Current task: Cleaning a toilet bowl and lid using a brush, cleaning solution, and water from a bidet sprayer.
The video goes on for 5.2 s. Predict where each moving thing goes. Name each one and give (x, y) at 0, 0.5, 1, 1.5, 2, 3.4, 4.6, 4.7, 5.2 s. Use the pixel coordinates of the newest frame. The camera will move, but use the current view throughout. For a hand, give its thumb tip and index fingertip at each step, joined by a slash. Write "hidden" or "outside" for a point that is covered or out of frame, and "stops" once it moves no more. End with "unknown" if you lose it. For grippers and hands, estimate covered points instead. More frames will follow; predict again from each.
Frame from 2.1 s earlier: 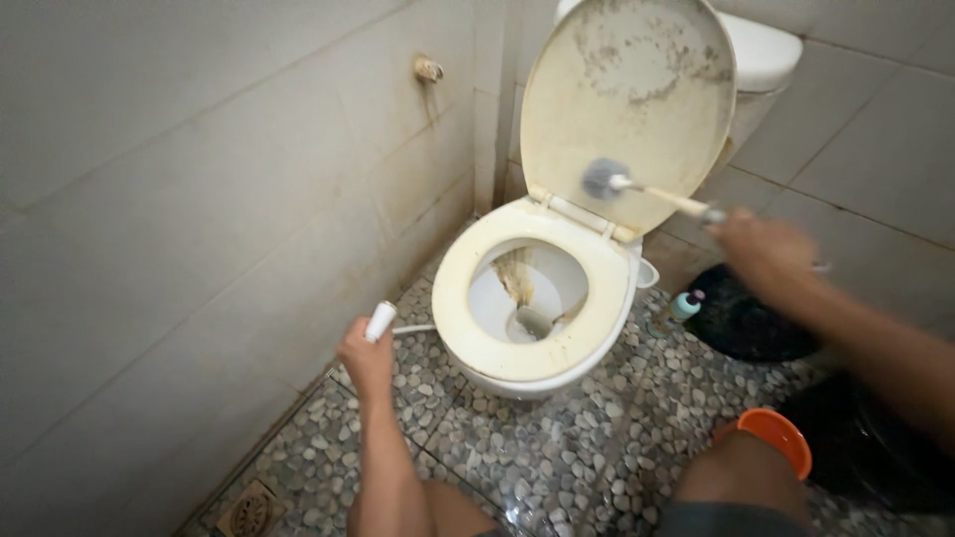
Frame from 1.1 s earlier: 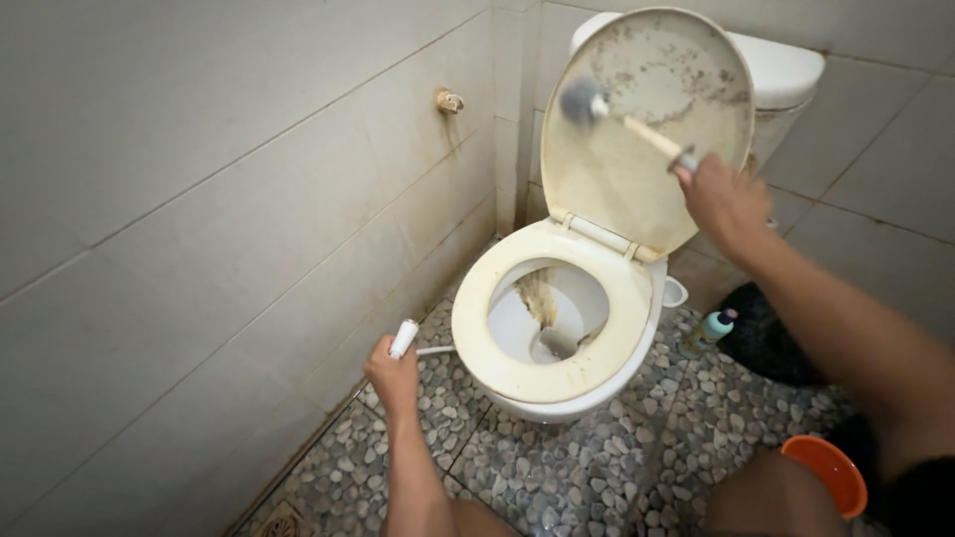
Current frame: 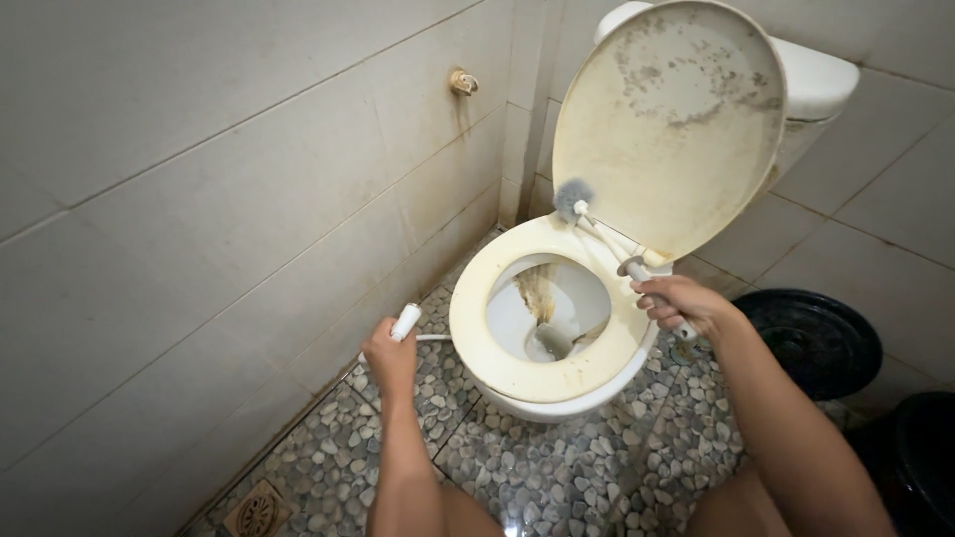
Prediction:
toilet brush with grey bristles: (619, 254) (661, 248) (636, 247) (737, 291) (658, 257) (818, 215) (816, 248) (855, 215) (836, 211)
right hand: (636, 278)/(640, 298) (676, 284)/(684, 279) (651, 270)/(677, 281) (757, 317)/(793, 333) (681, 285)/(700, 297) (830, 262)/(880, 283) (839, 288)/(886, 311) (856, 272)/(903, 299) (840, 262)/(875, 299)

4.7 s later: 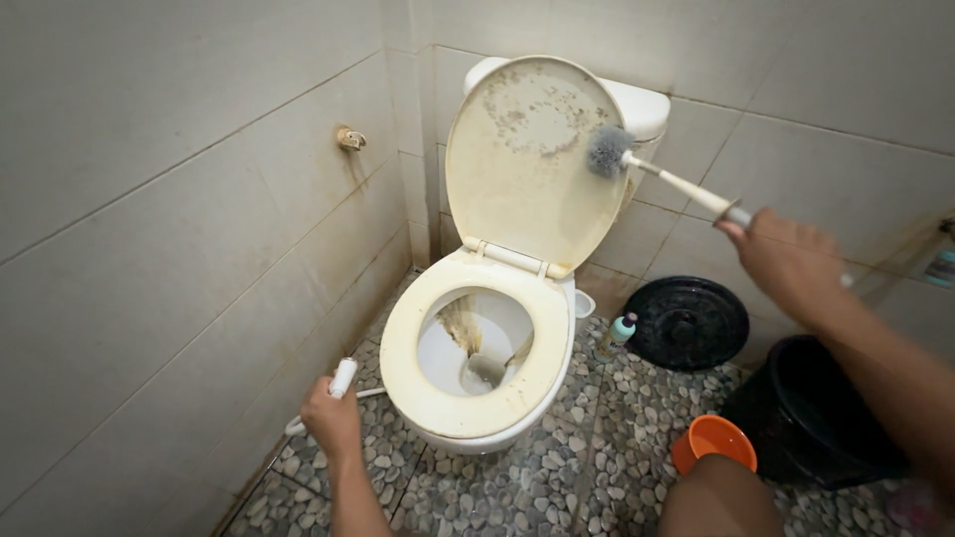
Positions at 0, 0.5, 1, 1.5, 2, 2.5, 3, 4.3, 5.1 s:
toilet brush with grey bristles: (698, 195) (685, 195) (638, 261) (646, 265) (617, 289) (599, 316) (608, 301) (606, 304) (600, 313)
white bidet sprayer: (342, 379) (349, 377) (349, 376) (355, 379) (362, 376) (360, 371) stops
right hand: (711, 241)/(750, 255) (699, 236)/(732, 260) (655, 282)/(690, 284) (676, 288)/(695, 285) (637, 310)/(665, 323) (615, 359)/(623, 357) (628, 333)/(640, 360) (624, 338)/(649, 349) (613, 344)/(634, 358)

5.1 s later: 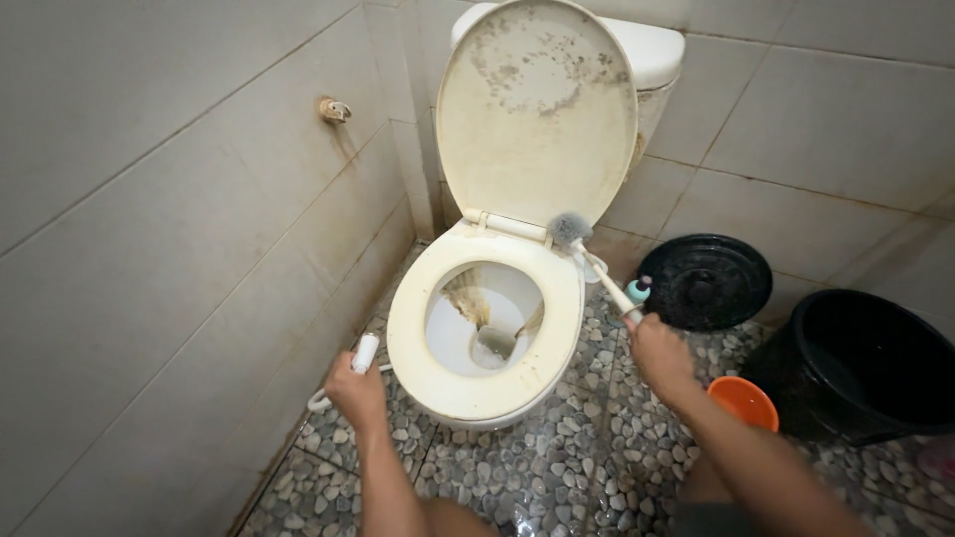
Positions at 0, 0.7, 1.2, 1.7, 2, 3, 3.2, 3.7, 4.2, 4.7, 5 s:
toilet brush with grey bristles: (612, 288) (602, 288) (607, 273) (548, 239) (611, 247) (535, 331) (534, 326) (535, 326) (529, 331) (528, 343) (533, 331)
white bidet sprayer: (364, 354) (358, 358) (355, 361) (360, 364) (349, 361) (480, 325) (479, 320) (479, 319) (479, 324) (471, 320) (471, 317)
left hand: (368, 354)/(361, 360) (365, 360)/(356, 365) (360, 361)/(352, 367) (365, 364)/(359, 370) (353, 358)/(347, 369) (474, 330)/(468, 328) (473, 328)/(468, 329) (472, 329)/(468, 328) (471, 332)/(467, 331) (462, 328)/(460, 329) (461, 324)/(459, 325)
right hand: (626, 320)/(647, 333) (615, 319)/(633, 343) (631, 303)/(636, 318) (575, 269)/(590, 272) (628, 274)/(658, 280) (549, 344)/(571, 342) (548, 343)/(568, 343) (551, 352)/(569, 359) (546, 347)/(563, 365) (546, 362)/(564, 371) (550, 355)/(565, 364)

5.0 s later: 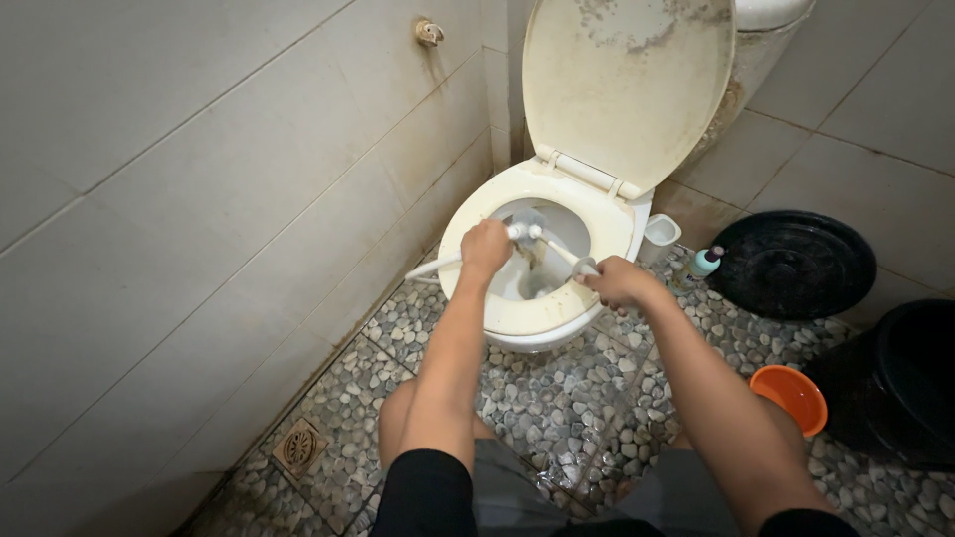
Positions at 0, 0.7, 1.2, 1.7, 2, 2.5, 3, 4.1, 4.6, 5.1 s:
toilet brush with grey bristles: (567, 255) (579, 265) (584, 262) (589, 261) (588, 263) (590, 261) (590, 259) (589, 267) stops
white bidet sprayer: (512, 233) (494, 210) (490, 168) (500, 161) (508, 138) (518, 100) (562, 88) (619, 164) (583, 62) (516, 16)
left hand: (502, 237)/(499, 238) (493, 222)/(488, 220) (494, 174)/(483, 186) (503, 165)/(494, 177) (513, 143)/(502, 156) (526, 107)/(516, 119) (566, 95)/(552, 107) (610, 170)/(604, 168) (584, 76)/(571, 79) (527, 23)/(517, 34)
right hand: (578, 280)/(592, 292) (588, 289)/(602, 300) (596, 290)/(607, 304) stops

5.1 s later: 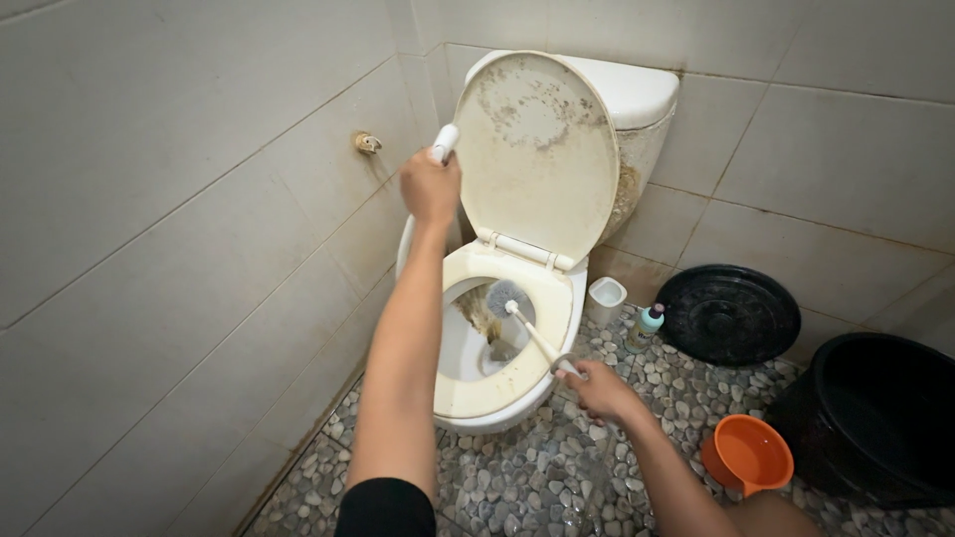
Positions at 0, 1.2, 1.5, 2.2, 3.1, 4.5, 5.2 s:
toilet brush with grey bristles: (546, 346) (598, 201) (570, 156) (537, 125) (608, 159) (511, 211) (632, 203)
white bidet sprayer: (443, 145) (395, 175) (380, 280) (368, 318) (347, 358) stops
left hand: (452, 150)/(446, 158) (405, 181)/(398, 187) (388, 281)/(382, 289) (376, 317)/(372, 328) (356, 356)/(350, 365) (345, 358)/(343, 371) (352, 360)/(347, 374)
right hand: (557, 371)/(561, 379) (610, 249)/(608, 264) (577, 182)/(579, 213) (555, 152)/(558, 181) (615, 182)/(609, 211) (518, 208)/(528, 232) (663, 230)/(647, 256)

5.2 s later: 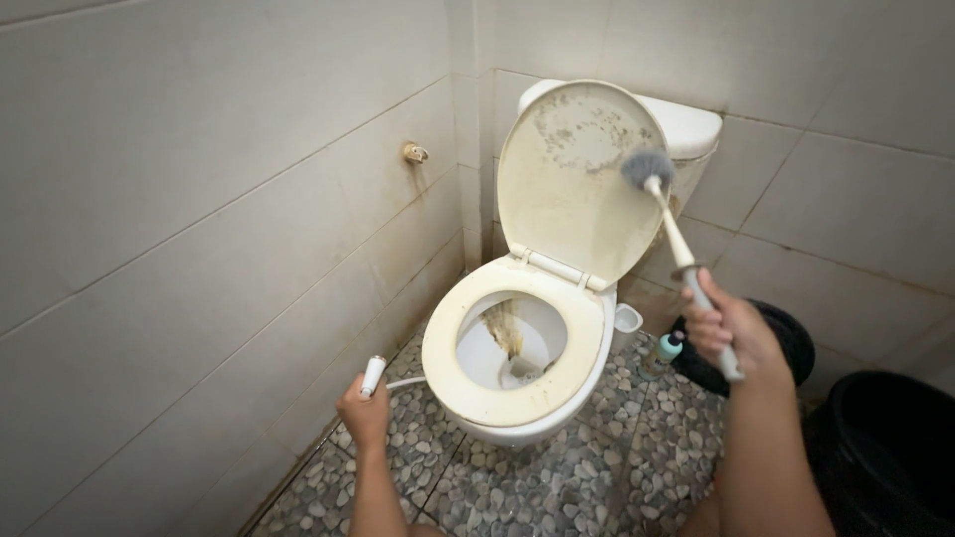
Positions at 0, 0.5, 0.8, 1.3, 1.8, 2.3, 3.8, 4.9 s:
toilet brush with grey bristles: (677, 243) (616, 329) (609, 325) (500, 350) (560, 308) (645, 339) (611, 467) (614, 486)
white bidet sprayer: (372, 376) (373, 378) (401, 378) (385, 381) (382, 382) (379, 382) (384, 408) (401, 399)
left hand: (379, 375)/(373, 389) (379, 376)/(375, 388) (405, 380)/(398, 385) (389, 379)/(383, 389) (390, 380)/(383, 393) (388, 379)/(383, 392) (393, 405)/(386, 413) (406, 399)/(400, 399)
right hand: (707, 271)/(690, 294) (627, 346)/(626, 372) (624, 349)/(625, 350) (529, 358)/(535, 356) (571, 329)/(581, 339) (668, 363)/(659, 362) (661, 508)/(675, 511) (641, 528)/(649, 532)

